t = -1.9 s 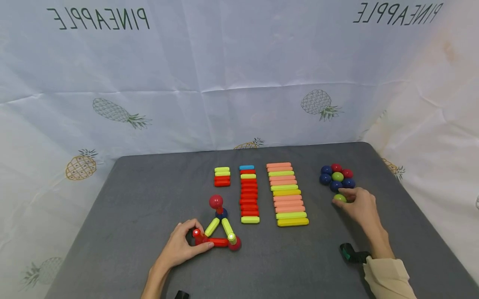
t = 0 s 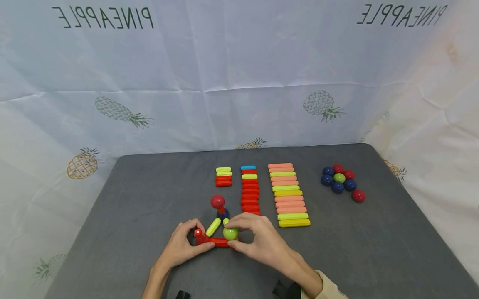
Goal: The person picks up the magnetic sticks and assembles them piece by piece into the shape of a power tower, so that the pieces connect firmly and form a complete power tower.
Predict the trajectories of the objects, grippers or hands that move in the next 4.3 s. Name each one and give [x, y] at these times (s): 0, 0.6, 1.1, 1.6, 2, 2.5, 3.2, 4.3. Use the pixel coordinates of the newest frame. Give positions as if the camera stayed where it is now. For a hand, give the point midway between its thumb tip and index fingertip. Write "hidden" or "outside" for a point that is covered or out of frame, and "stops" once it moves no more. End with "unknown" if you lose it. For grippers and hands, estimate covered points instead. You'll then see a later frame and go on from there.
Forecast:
magnetic stick and ball tower: [218, 228] [218, 228] [218, 230] [222, 237] [223, 237] [219, 242] [215, 221] [214, 220]
green magnetic ball: [231, 233] [232, 234] [234, 234] [241, 234] [241, 233] [233, 222] [213, 194] [213, 192]
red magnetic ball: [358, 196] [358, 196] [358, 196] [359, 195] [358, 196] [346, 193] [283, 195] [231, 218]
left hand: [207, 243] [208, 243] [206, 247] [202, 238] [214, 233] [208, 245] [205, 238] [207, 237]
right hand: [226, 240] [230, 240] [298, 202] [358, 192] [358, 197] [346, 193] [280, 196] [225, 222]

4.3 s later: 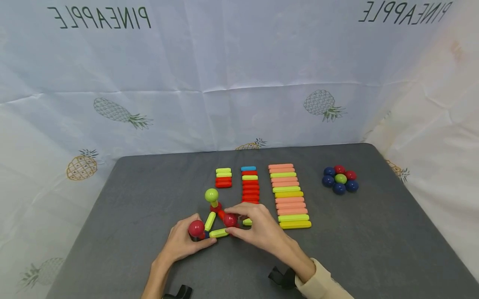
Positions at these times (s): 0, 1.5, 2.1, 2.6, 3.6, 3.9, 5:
magnetic stick and ball tower: [214, 222] [215, 221] [215, 222] [214, 226] [212, 223] [212, 223] [201, 227]
green magnetic ball: [212, 195] [212, 195] [212, 195] [212, 195] [212, 195] [212, 195] [214, 205]
red magnetic ball: [231, 220] [231, 219] [231, 219] hidden hidden hidden [194, 238]
long yellow magnetic stick: [295, 224] [291, 230] [266, 207] [209, 208] [214, 226] [216, 228] [190, 222]
left hand: [206, 239] [205, 238] [204, 238] [205, 237] [205, 237] [207, 238] [188, 231]
right hand: [224, 224] [287, 236] [256, 210] [203, 211] [207, 231] [207, 233] [276, 219]

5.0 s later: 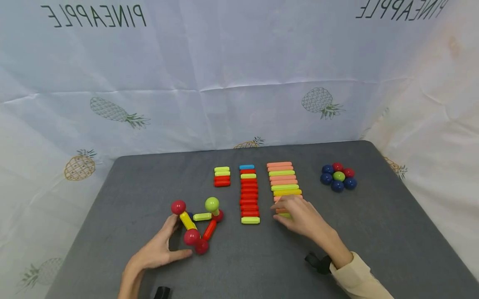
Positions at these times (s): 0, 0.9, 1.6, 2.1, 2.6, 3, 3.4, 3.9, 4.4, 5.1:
magnetic stick and ball tower: [200, 226] [208, 230] [206, 234] [204, 233] [202, 235] [206, 231] [207, 229] [206, 229] [207, 229] [201, 226]
green magnetic ball: [212, 204] [226, 229] hidden hidden hidden [224, 231] [224, 231] [224, 231] [224, 231] [207, 240]
red magnetic ball: [192, 238] [189, 241] [190, 238] [190, 238] [190, 238] [190, 238] [190, 238] [190, 238] [192, 238] [179, 222]
long yellow magnetic stick: [187, 222] [201, 228] [200, 234] [202, 226] [202, 226] [202, 226] [202, 226] [202, 226] [202, 226] [200, 217]
long lime magnetic stick: [287, 215] [275, 217] [206, 219] [204, 222] [198, 225] [206, 233] [212, 237] [211, 237] [212, 239] [193, 232]
left hand: [187, 230] [206, 241] [207, 243] [207, 244] [207, 247] [202, 242] [192, 236] [190, 244] [197, 246] [187, 238]
right hand: [274, 217] [264, 220] [196, 221] [196, 229] [189, 231] [196, 240] [201, 245] [201, 244] [203, 236] [260, 208]

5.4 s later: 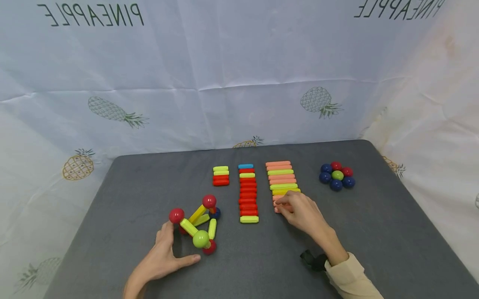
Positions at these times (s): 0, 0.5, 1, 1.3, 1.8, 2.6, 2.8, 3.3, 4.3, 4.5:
magnetic stick and ball tower: [198, 225] [199, 224] [205, 235] [208, 239] [207, 236] [205, 234] [204, 233] [207, 232] [212, 233] [212, 234]
green magnetic ball: [201, 239] [201, 238] [191, 252] [191, 255] [190, 244] stops
red magnetic ball: [177, 216] [178, 214] [188, 214] [197, 214] [207, 207] stops
long yellow magnetic stick: [197, 213] [198, 212] [206, 223] [213, 228] [219, 226] stops
long lime magnetic stick: [189, 227] [190, 226] [194, 233] [199, 236] [201, 238] [202, 226] stops
long pink magnetic stick: [278, 210] [284, 214] [268, 209] [239, 207] [207, 228] [211, 244] [211, 244] [209, 243] [214, 243] [214, 243]
short red magnetic stick: [221, 183] [221, 183] [221, 183] [221, 183] [221, 183] [221, 183] [221, 183] [221, 183] [219, 186] [220, 192]
left hand: [187, 238] [196, 236] [201, 247] [203, 248] [201, 244] [194, 249] [195, 250] [197, 249] [210, 246] [210, 245]
right hand: [277, 209] [282, 218] [262, 210] [234, 213] [200, 235] [201, 251] [201, 250] [203, 239] [216, 190] [218, 195]

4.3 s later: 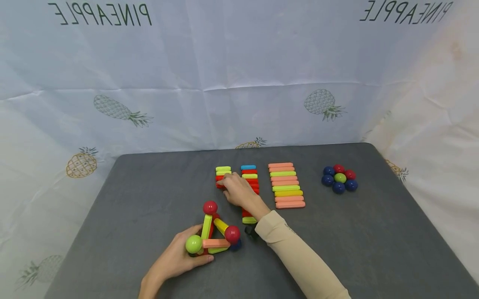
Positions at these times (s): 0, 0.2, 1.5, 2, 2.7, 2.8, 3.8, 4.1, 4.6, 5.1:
magnetic stick and ball tower: [215, 233] [215, 234] [212, 231] [209, 229] [208, 227] [206, 224] [202, 220] [203, 222] [205, 230] [209, 226]
green magnetic ball: [194, 244] [194, 244] [194, 236] [194, 236] [191, 234] [187, 230] [181, 213] [183, 210] [192, 208] [204, 203]
red magnetic ball: [210, 208] [210, 208] [214, 202] [214, 203] [214, 203] [214, 203] [214, 201] [217, 203] [223, 219] [226, 226]
long yellow magnetic stick: [221, 226] [221, 226] hidden hidden hidden hidden [213, 222] [212, 224] [211, 236] [210, 237]
long lime magnetic stick: [207, 227] [207, 227] [207, 227] [207, 227] [208, 218] [207, 217] [201, 211] [202, 211] [208, 218] [215, 218]
short red magnetic stick: [222, 186] [223, 193] [212, 221] [213, 234] [210, 235] [207, 233] [192, 223] [192, 223] [192, 226] [197, 220]
short red magnetic stick: [220, 178] [220, 178] [220, 178] [220, 178] [220, 178] [220, 178] [220, 178] [221, 181] [223, 193] [223, 186]
left hand: [212, 246] [212, 245] [210, 245] [211, 245] [209, 241] [204, 237] [200, 232] [200, 233] [201, 236] [210, 231]
right hand: [219, 190] [221, 195] [203, 227] [202, 239] [202, 241] [201, 240] [222, 182] [221, 187] [219, 195] [217, 191]

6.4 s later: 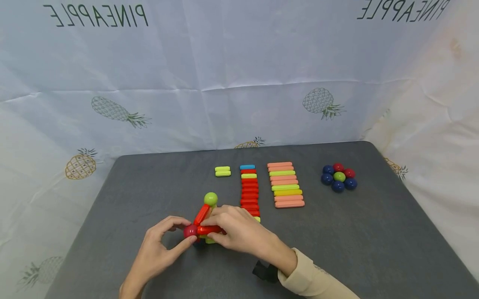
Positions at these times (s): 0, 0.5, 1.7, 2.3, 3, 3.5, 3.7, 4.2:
red magnetic ball: hidden hidden [213, 231] [209, 236] [203, 238] [195, 234] stops
long lime magnetic stick: hidden hidden [216, 218] [216, 224] [222, 231] [213, 234] hidden hidden
short red magnetic stick: [201, 214] [201, 214] [200, 205] [202, 207] [207, 206] [211, 205] stops
short red magnetic stick: [210, 230] [210, 230] [198, 222] [196, 225] [204, 219] [200, 216] stops
short lime magnetic stick: [223, 174] [223, 174] [219, 175] [221, 190] [216, 210] [214, 225] [213, 230] [208, 232]
left hand: [192, 235] [191, 232] [203, 213] [195, 216] [203, 223] [196, 227] stops
right hand: [202, 236] [201, 235] [218, 183] [217, 191] [207, 218] [206, 234] stops

